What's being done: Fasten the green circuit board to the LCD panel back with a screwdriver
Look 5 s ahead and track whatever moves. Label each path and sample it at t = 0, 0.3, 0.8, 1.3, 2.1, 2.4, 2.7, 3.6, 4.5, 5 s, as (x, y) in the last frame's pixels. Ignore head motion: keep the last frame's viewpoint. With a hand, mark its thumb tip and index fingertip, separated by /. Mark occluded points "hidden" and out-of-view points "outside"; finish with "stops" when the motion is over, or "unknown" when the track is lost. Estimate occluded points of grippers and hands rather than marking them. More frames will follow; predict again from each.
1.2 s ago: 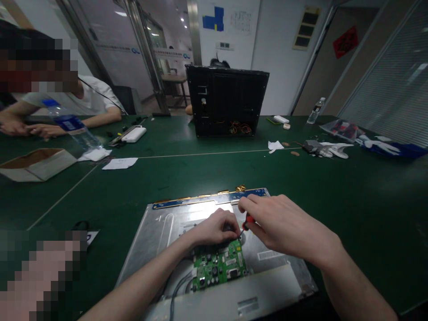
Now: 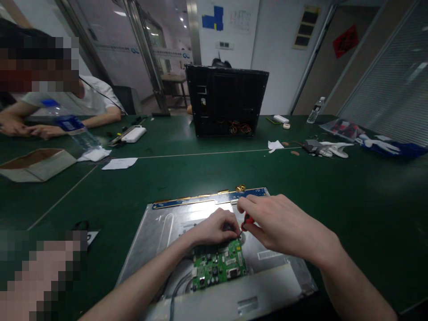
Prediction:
right hand: (249, 224)/(244, 219) (245, 227)/(245, 220) (247, 222)/(243, 215) (250, 226)/(244, 219) (243, 224)/(244, 220) (250, 227)/(244, 222) (241, 225)/(242, 218) (250, 227)/(242, 220) (244, 225)/(239, 217) (240, 222)/(242, 218)

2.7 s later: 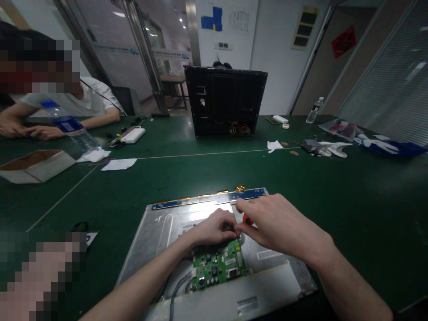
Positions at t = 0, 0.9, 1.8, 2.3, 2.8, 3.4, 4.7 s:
right hand: (241, 225)/(241, 218) (249, 227)/(241, 220) (243, 224)/(239, 217) (240, 222)/(241, 218) (237, 229)/(242, 222) (238, 232)/(241, 221) (242, 225)/(242, 221)

